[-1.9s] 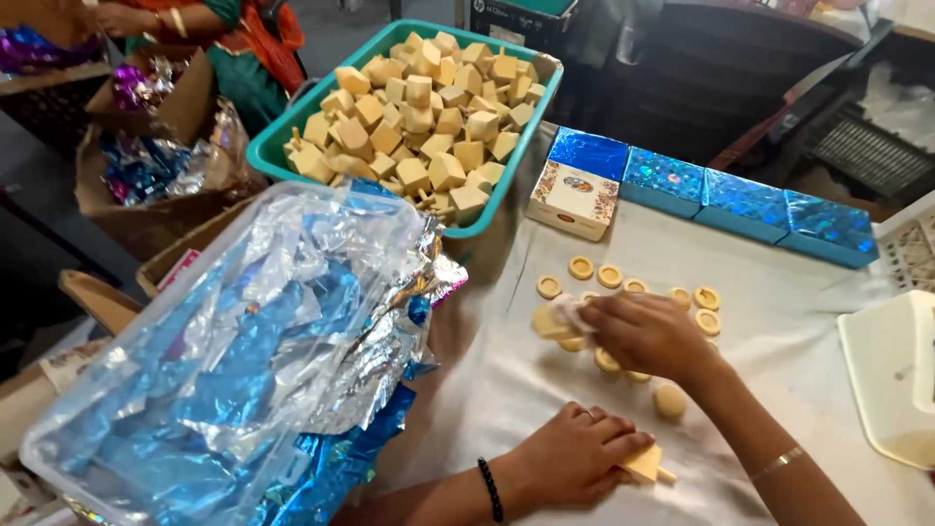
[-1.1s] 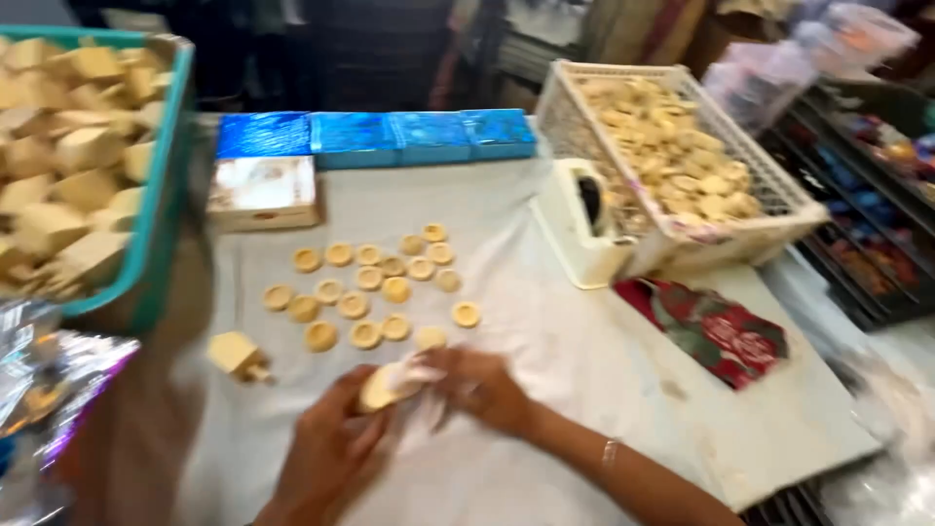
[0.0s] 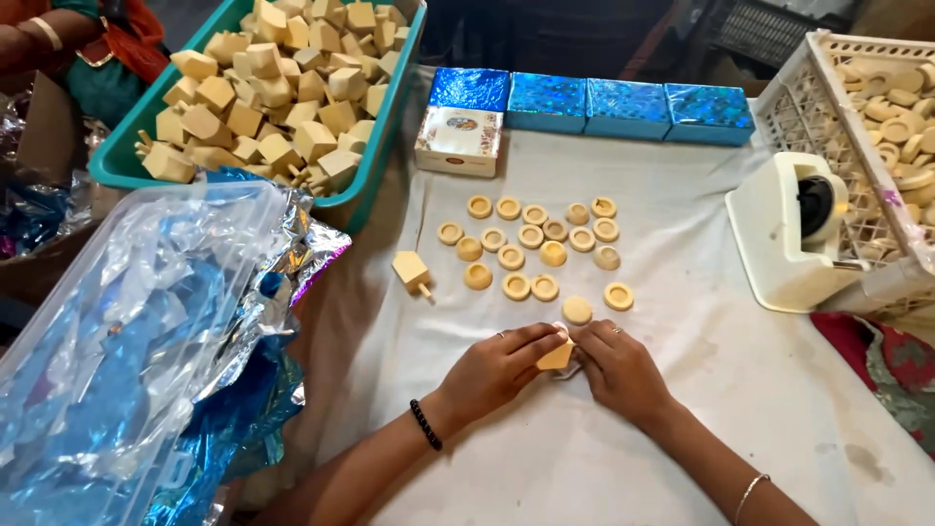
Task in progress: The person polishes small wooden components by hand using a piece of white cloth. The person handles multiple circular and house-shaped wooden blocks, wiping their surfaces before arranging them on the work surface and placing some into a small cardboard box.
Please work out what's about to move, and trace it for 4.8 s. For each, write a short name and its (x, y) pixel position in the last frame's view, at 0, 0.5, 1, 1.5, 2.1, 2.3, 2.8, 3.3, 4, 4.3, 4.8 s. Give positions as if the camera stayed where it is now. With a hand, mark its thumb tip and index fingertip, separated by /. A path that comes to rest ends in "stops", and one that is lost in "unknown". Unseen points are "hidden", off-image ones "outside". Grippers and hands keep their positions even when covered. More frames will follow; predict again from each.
white polishing cloth: (565, 359) (561, 325) (556, 334) (568, 342) (569, 344) (576, 348) (583, 340) (543, 339) (549, 360) (553, 346) (578, 322)
house-shaped wooden block with peg: (555, 354) (543, 338) (535, 336) (546, 346) (552, 346) (554, 353) (543, 349) (535, 351) (540, 366) (549, 360) hidden
left hand: (539, 372)/(565, 335) (547, 355)/(544, 311) (521, 325)/(536, 324) (543, 370)/(546, 324) (548, 374)/(551, 324) (551, 384)/(558, 328) (548, 382)/(547, 335) (542, 375)/(535, 331) (538, 380)/(545, 333) (547, 380)/(544, 321) (527, 373)/(514, 309)
right hand: (580, 352)/(570, 335) (577, 345)/(569, 323) (567, 350)/(565, 337) (584, 345)/(574, 327) (575, 340)/(572, 336) (577, 339)/(571, 338) (591, 328)/(589, 327) (564, 364)/(554, 332) (554, 386)/(545, 357) (566, 366)/(553, 341) (561, 389)/(542, 357)

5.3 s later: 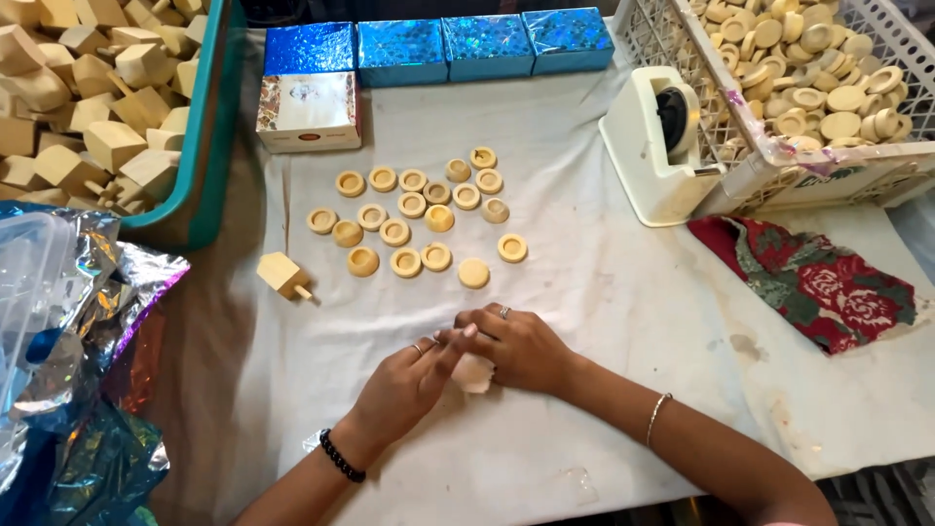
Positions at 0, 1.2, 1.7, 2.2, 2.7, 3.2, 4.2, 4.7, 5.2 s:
white polishing cloth: (473, 368) (449, 325) (464, 332) (460, 342) (460, 352) (459, 352) (456, 360) (434, 361) (445, 359)
house-shaped wooden block with peg: hidden (455, 345) (436, 312) (256, 239) (265, 255) stops
left hand: (439, 369)/(468, 329) (427, 330)/(425, 307) (409, 325)/(407, 300) (210, 256)/(232, 234) (221, 257)/(244, 247) (230, 254)/(231, 252) (381, 296)/(388, 281) (209, 81)/(189, 60) (149, 47)/(90, 13)
right hand: (474, 361)/(445, 334) (448, 375)/(452, 316) (453, 347)/(484, 334) (455, 344)/(481, 347) (457, 346)/(480, 349) (454, 348)/(475, 348) (451, 361)/(477, 358) (433, 358)/(458, 356) (441, 353)/(465, 352)

